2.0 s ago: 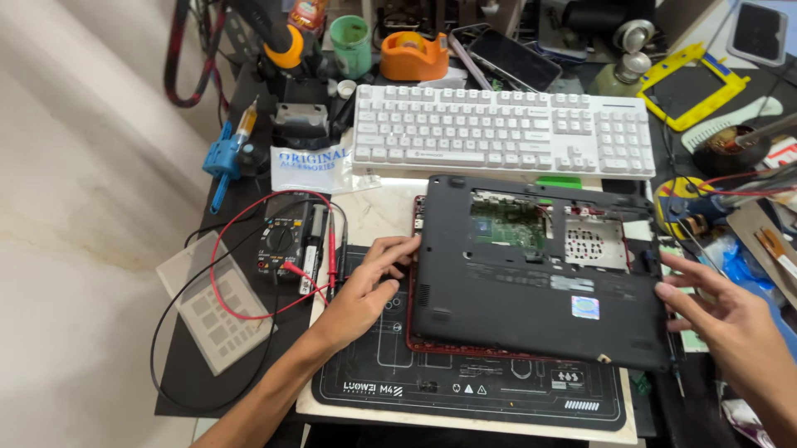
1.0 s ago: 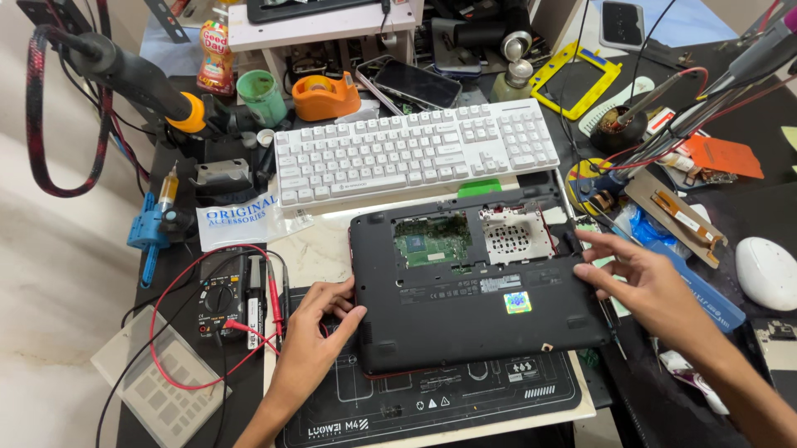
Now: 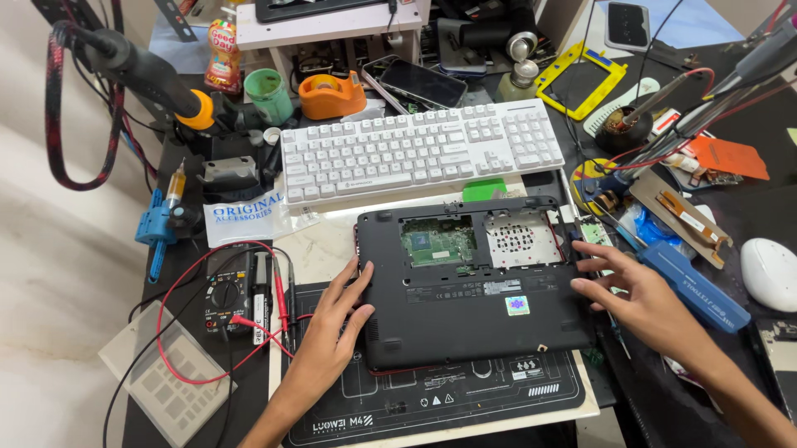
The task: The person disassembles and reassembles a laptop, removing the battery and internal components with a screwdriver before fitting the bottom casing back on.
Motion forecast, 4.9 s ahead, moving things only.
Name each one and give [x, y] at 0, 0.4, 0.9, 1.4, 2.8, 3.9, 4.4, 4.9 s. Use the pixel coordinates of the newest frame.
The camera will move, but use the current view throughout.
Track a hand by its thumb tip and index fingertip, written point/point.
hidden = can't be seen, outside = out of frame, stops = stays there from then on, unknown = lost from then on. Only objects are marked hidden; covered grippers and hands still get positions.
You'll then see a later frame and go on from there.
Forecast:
black laptop bottom casing: [471, 284] [472, 277] [475, 268] [468, 283] stops
right hand: [580, 285]/[577, 247] [577, 278]/[572, 240] [594, 265]/[587, 226] [569, 289]/[569, 247] [558, 285]/[563, 245] [445, 228]/[437, 209] [451, 227]/[459, 218] [564, 210]/[572, 202]

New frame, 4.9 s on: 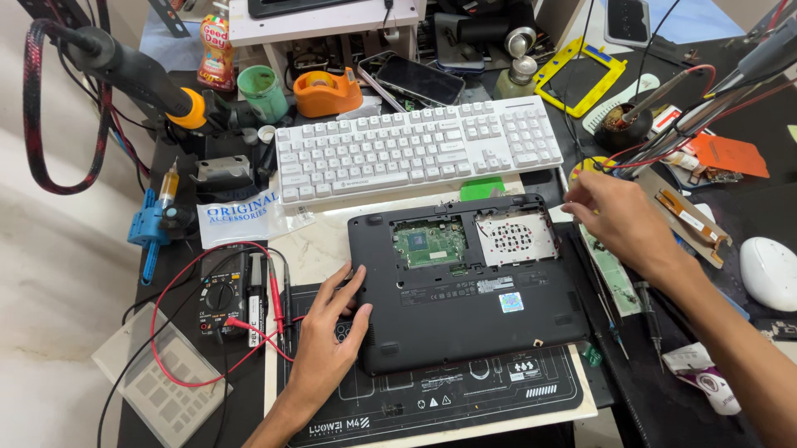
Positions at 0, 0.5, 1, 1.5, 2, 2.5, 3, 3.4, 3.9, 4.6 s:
left hand: [368, 310]/[362, 268] [368, 310]/[363, 268] [368, 310]/[363, 268] [368, 310]/[363, 268] [369, 310]/[364, 268] [372, 312]/[364, 268] [374, 316]/[364, 271] [375, 317]/[364, 272] [373, 320]/[361, 272] [385, 323]/[371, 271]
right hand: [566, 208]/[574, 200] [547, 217]/[550, 211] [468, 251]/[479, 220] [469, 253]/[480, 226] [506, 238]/[506, 212] [559, 278]/[573, 257] [542, 284]/[560, 257] [546, 281]/[576, 259] [551, 284]/[585, 258] [576, 289]/[599, 257]

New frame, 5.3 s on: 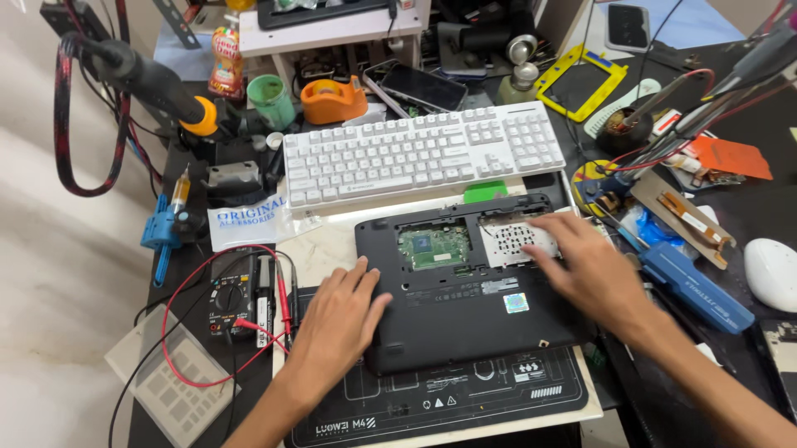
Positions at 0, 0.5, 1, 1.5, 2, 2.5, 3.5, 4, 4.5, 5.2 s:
left hand: [387, 298]/[373, 275] [404, 262]/[387, 265] [405, 267]/[386, 256] [406, 268]/[387, 255] [405, 268]/[386, 255] [407, 266]/[391, 233] [406, 257]/[389, 232] [419, 239]/[404, 217] [433, 215]/[407, 208] [447, 205]/[406, 217]
right hand: [528, 252]/[533, 226] [486, 238]/[483, 226] [486, 230]/[482, 229] [485, 232]/[482, 234] [490, 224]/[480, 224] [484, 230]/[486, 223] [481, 245]/[480, 205] [495, 301]/[501, 241] [487, 364]/[495, 268] [485, 365]/[496, 271]

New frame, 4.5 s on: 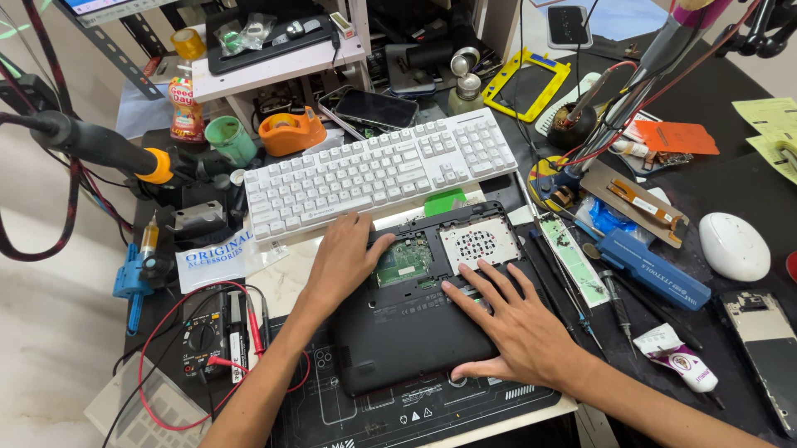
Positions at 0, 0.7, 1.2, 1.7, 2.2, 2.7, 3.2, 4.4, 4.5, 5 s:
black laptop bottom casing: [436, 299] [437, 293] [436, 295] [445, 297] [439, 328] [436, 312] [436, 316] [441, 313] [444, 313] [450, 312]
red laptop body with green motherboard: [410, 263] [409, 258] [415, 265] [420, 292] [436, 324] [430, 308] [433, 314] [434, 312] [437, 312] [440, 310]
left hand: [391, 237]/[367, 232] [400, 225]/[366, 241] [411, 229]/[368, 238] [419, 268]/[355, 264] [431, 318]/[364, 313] [427, 294]/[361, 293] [426, 304]/[358, 303] [421, 302]/[354, 300] [423, 304]/[356, 301] [427, 302]/[362, 297]
right hand: [453, 378]/[449, 282] [450, 379]/[449, 286] [458, 385]/[458, 298] [483, 350]/[489, 299] [495, 277]/[532, 263] [502, 251]/[537, 245] [598, 243]/[577, 254] [588, 304]/[564, 269] [569, 321]/[552, 277] [535, 345]/[526, 301]

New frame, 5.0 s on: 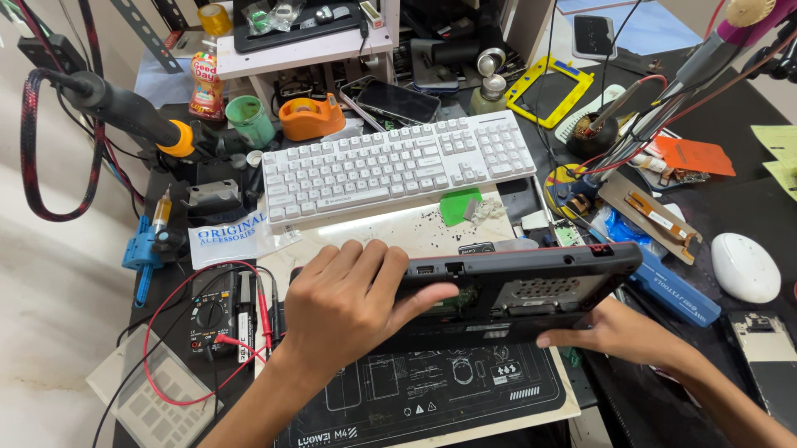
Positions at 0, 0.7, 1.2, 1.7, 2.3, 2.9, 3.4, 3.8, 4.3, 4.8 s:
black laptop bottom casing: [463, 302] [455, 296] [452, 285] [450, 269] [448, 315] [440, 307] [435, 297] [434, 292] [432, 290] [438, 295]
red laptop body with green motherboard: [453, 300] [440, 286] [424, 273] [430, 235] [419, 272] [409, 267] [403, 258] [403, 261] [401, 258] [406, 264]
left hand: [450, 288]/[385, 277] [438, 268]/[384, 253] [360, 299]/[316, 267] [355, 323]/[346, 292] [345, 367]/[327, 308] [336, 352]/[331, 308] [417, 363]/[432, 325] [407, 358]/[426, 318] [408, 357]/[425, 316] [407, 374]/[396, 328]
right hand: [542, 343]/[535, 300] [545, 341]/[530, 323] [549, 332]/[538, 317] [541, 330]/[527, 297] [558, 370]/[542, 337] [553, 331]/[536, 339] [563, 309]/[549, 337] [544, 371]/[549, 300] [497, 344]/[480, 310] [498, 351]/[485, 321]

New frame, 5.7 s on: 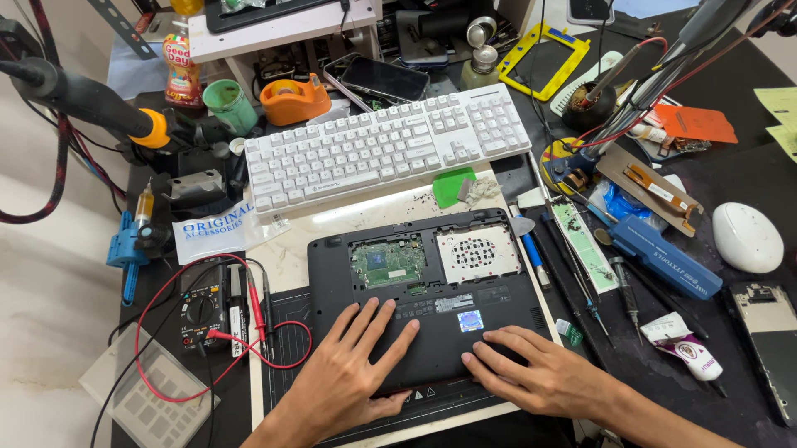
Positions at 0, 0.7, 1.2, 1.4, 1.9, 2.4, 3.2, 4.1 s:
black precision screwdriver with blue cap: [578, 281] [578, 281] [578, 281] [578, 281] [597, 253] [751, 189] [748, 160] [673, 181]
left hand: [410, 399]/[413, 322] [411, 392]/[417, 326] [410, 386]/[425, 324] [467, 353]/[469, 300] [559, 223]/[579, 203] [577, 220]/[586, 211] [522, 203]/[524, 221] [518, 204]/[523, 221]
right hand: [493, 381]/[469, 360] [580, 234]/[560, 217] [587, 223]/[591, 214] [569, 244]/[573, 233] [589, 246]/[588, 227] [727, 195]/[727, 171] [723, 165]/[747, 139] [671, 189]/[697, 166]

